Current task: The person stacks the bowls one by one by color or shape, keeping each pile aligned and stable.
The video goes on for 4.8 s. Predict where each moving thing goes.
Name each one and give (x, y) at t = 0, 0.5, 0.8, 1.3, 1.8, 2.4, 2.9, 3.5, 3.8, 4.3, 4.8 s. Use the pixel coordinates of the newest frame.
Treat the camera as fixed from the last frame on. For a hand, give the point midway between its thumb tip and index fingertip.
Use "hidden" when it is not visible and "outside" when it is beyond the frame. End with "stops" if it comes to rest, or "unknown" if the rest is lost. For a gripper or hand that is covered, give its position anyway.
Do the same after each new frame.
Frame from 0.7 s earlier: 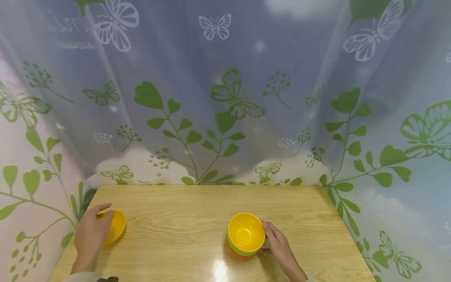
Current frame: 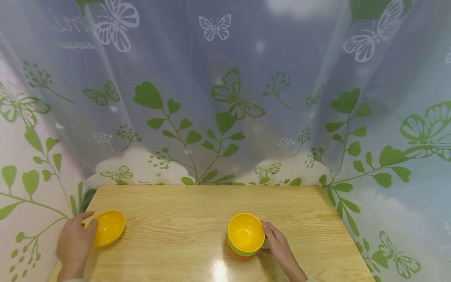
yellow plastic bowl: (107, 228) (107, 228) (107, 228) (106, 227) (110, 227) (139, 220) (167, 215) (189, 213) (198, 213) (209, 211) (220, 211)
left hand: (100, 211) (96, 214) (94, 218) (95, 222) (100, 222) (129, 212) (159, 205) (179, 201) (188, 201) (200, 197) (210, 197)

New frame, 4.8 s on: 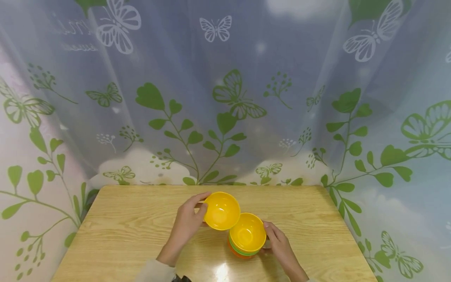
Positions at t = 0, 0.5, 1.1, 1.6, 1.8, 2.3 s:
yellow plastic bowl: (221, 211) (232, 215) (243, 221) (246, 225) stops
left hand: (211, 196) (221, 199) (231, 204) (235, 207) (235, 208) (237, 210)

